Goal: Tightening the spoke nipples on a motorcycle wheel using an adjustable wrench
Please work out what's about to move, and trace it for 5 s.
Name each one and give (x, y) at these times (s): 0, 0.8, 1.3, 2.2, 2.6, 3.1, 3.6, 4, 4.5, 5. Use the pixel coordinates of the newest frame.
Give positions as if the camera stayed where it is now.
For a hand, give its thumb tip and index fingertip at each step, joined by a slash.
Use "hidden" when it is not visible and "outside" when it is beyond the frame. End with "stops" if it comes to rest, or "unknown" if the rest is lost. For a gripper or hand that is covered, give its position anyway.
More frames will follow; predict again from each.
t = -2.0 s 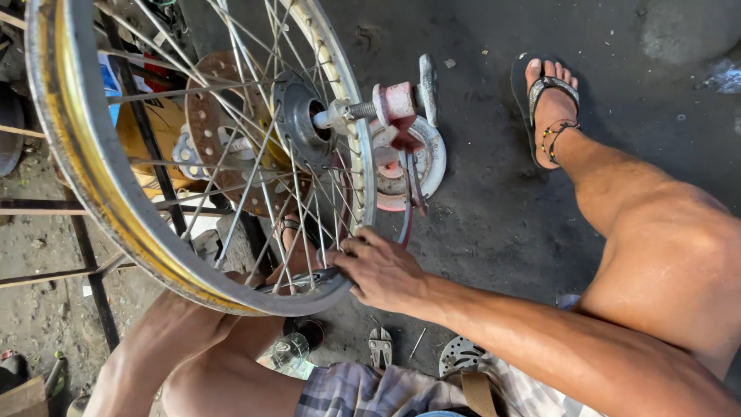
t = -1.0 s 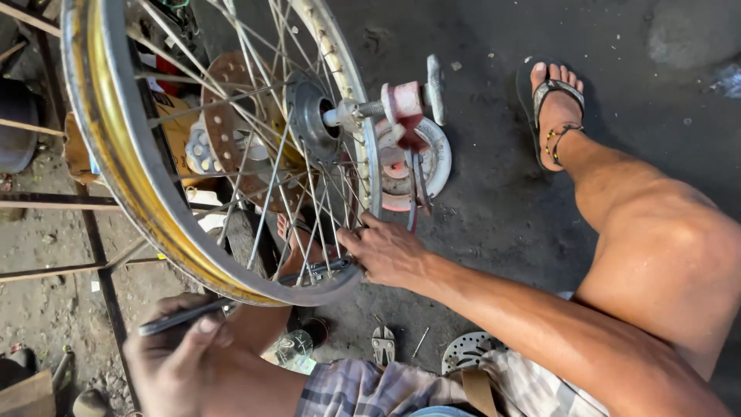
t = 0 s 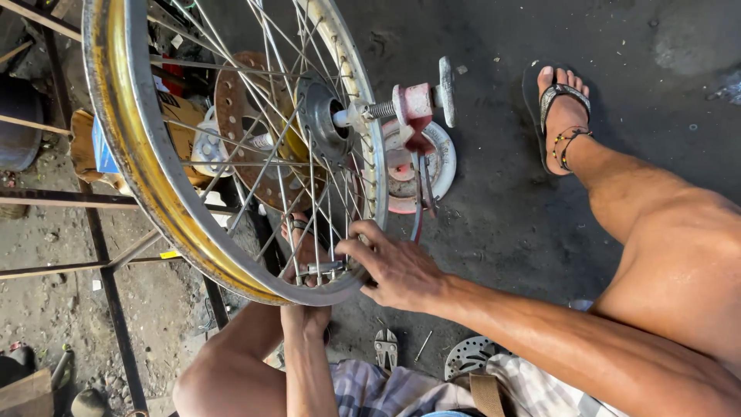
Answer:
gold-rimmed spoked motorcycle wheel: (243, 130) (245, 129) (245, 124) (252, 123) (246, 127) (246, 137) (242, 147) (319, 142) (323, 135) (308, 142)
black adjustable wrench: (310, 272) (311, 273) (272, 278) (285, 245) (176, 269) (134, 260) (130, 275) (103, 286) (43, 331) (64, 331)
left hand: (280, 267)/(265, 269) (267, 254)/(261, 263) (225, 280)/(225, 287) (222, 229)/(200, 232) (130, 272)/(138, 259) (101, 256)/(123, 244) (86, 262)/(118, 251) (57, 278)/(96, 262) outside/(28, 306) (5, 333)/(60, 302)
right hand: (369, 284)/(339, 249) (355, 290)/(331, 271) (359, 292)/(344, 262) (367, 281)/(346, 247) (367, 287)/(335, 257) (323, 320)/(316, 263) (287, 257)/(303, 278) (365, 226)/(366, 220) (370, 204)/(358, 189) (350, 158)/(336, 149)

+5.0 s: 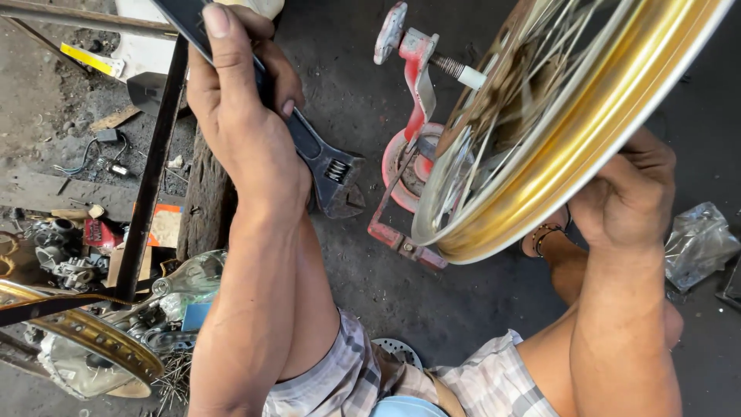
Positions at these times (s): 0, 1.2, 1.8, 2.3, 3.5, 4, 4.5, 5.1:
black adjustable wrench: (255, 87) (289, 84) (298, 84) (307, 82) (347, 91) (341, 93) (343, 92) (335, 92)
left hand: (212, 21)/(266, 45) (264, 22)/(305, 46) (273, 28)/(313, 41) (286, 28)/(325, 50) (331, 30)/(360, 49) (333, 33)/(365, 53) (339, 31)/(368, 52) (330, 31)/(361, 54)
right hand: (588, 153)/(585, 137) (576, 154)/(582, 137) (563, 175)/(564, 173) (541, 169)/(523, 149) (496, 222)/(480, 212) (529, 207)/(527, 218) (511, 215)/(496, 207) (488, 217)/(479, 207)

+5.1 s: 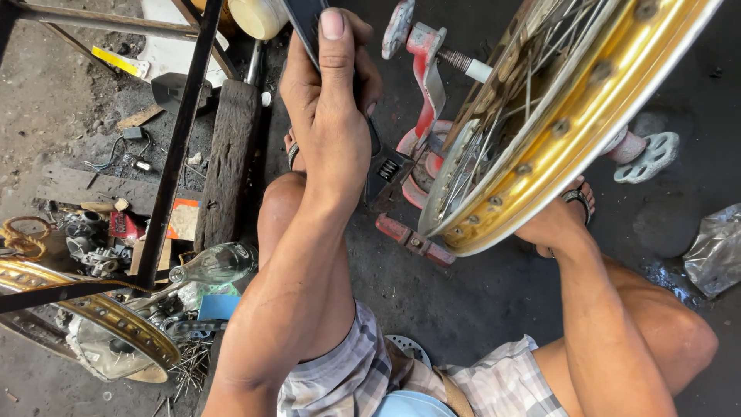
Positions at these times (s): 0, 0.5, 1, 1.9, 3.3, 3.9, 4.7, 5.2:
gold-rimmed spoked motorcycle wheel: (558, 107) (568, 105) (572, 107) (575, 106) (576, 104) (579, 106) (569, 107) (578, 87)
black adjustable wrench: (336, 83) (336, 73) (326, 71) (326, 72) (329, 74) (325, 70) (346, 66) (324, 62)
left hand: (329, 24)/(362, 47) (331, 17)/(366, 41) (320, 13)/(361, 37) (321, 11)/(360, 35) (322, 12)/(362, 37) (320, 14)/(360, 37) (350, 13)/(377, 37) (322, 17)/(357, 40)
right hand: (498, 214)/(489, 203) (486, 209)/(490, 198) (514, 206)/(507, 183) (504, 223)/(508, 209) (487, 224)/(501, 222) (474, 217)/(490, 221) (472, 202)/(496, 221) (581, 98)/(641, 48)

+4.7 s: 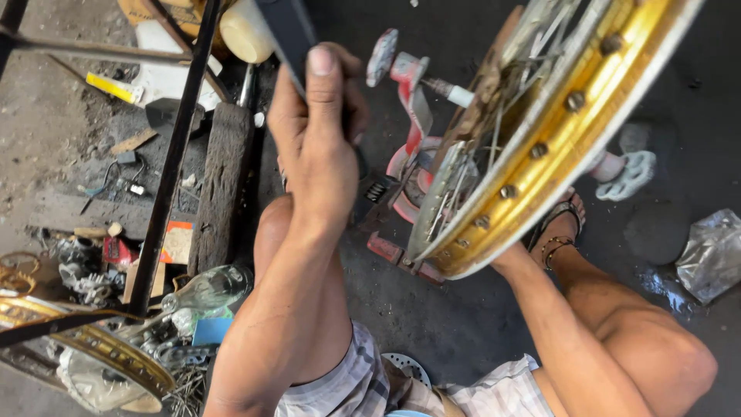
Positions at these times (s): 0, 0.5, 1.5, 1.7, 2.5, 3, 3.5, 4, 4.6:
gold-rimmed spoked motorcycle wheel: (544, 125) (544, 113) (562, 113) (569, 116) (563, 118) stops
black adjustable wrench: (318, 104) (298, 101) (230, 121) (231, 111) (264, 109) (268, 108) stops
left hand: (318, 59)/(348, 76) (293, 62)/(329, 79) (204, 71)/(255, 87) (208, 66)/(263, 79) (249, 66)/(296, 81) (253, 66)/(300, 82) stops
right hand: (458, 218)/(481, 237) (548, 122)/(598, 77) (577, 235)/(559, 214) (563, 253)/(553, 244) (508, 264)/(503, 256) (489, 260)/(477, 248) (476, 250)/(465, 239) (478, 241)/(468, 232) (477, 244)/(468, 236)

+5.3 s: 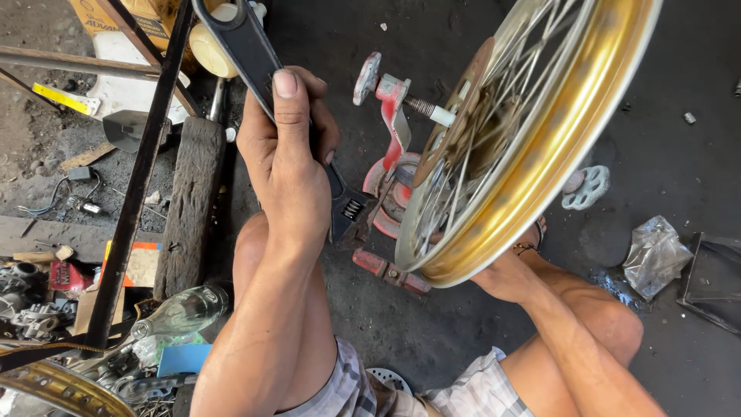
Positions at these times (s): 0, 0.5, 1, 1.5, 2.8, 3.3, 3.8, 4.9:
right hand: (469, 248)/(459, 243) (476, 229)/(467, 234) (479, 225)/(472, 235) (487, 225)/(481, 239) (503, 220)/(500, 240) (503, 222)/(496, 233) (514, 214)/(498, 227) (455, 218)/(443, 222)

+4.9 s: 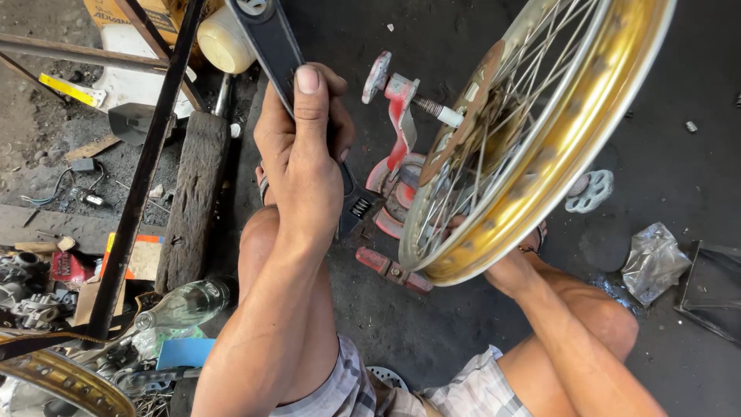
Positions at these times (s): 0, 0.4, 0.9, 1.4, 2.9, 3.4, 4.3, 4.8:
gold-rimmed spoked motorcycle wheel: (535, 134) (535, 138) (489, 138) (612, 141) (448, 108) (452, 106) (491, 99) (483, 96)
black adjustable wrench: (306, 118) (308, 120) (349, 157) (484, 321) (526, 265) (530, 285) (534, 298) (511, 291)
left hand: (306, 78)/(339, 96) (306, 76)/(339, 93) (320, 92)/(359, 108) (543, 306)/(520, 293) (416, 270)/(422, 244) (407, 271)/(426, 228) (450, 257)/(450, 223) (440, 261)/(437, 223)
right hand: (459, 218)/(447, 223) (427, 227)/(411, 232) (436, 239)/(427, 249) (487, 320)/(465, 329) (491, 260)/(488, 248) (495, 279)/(487, 250) (498, 286)/(493, 250) (459, 281)/(468, 242)

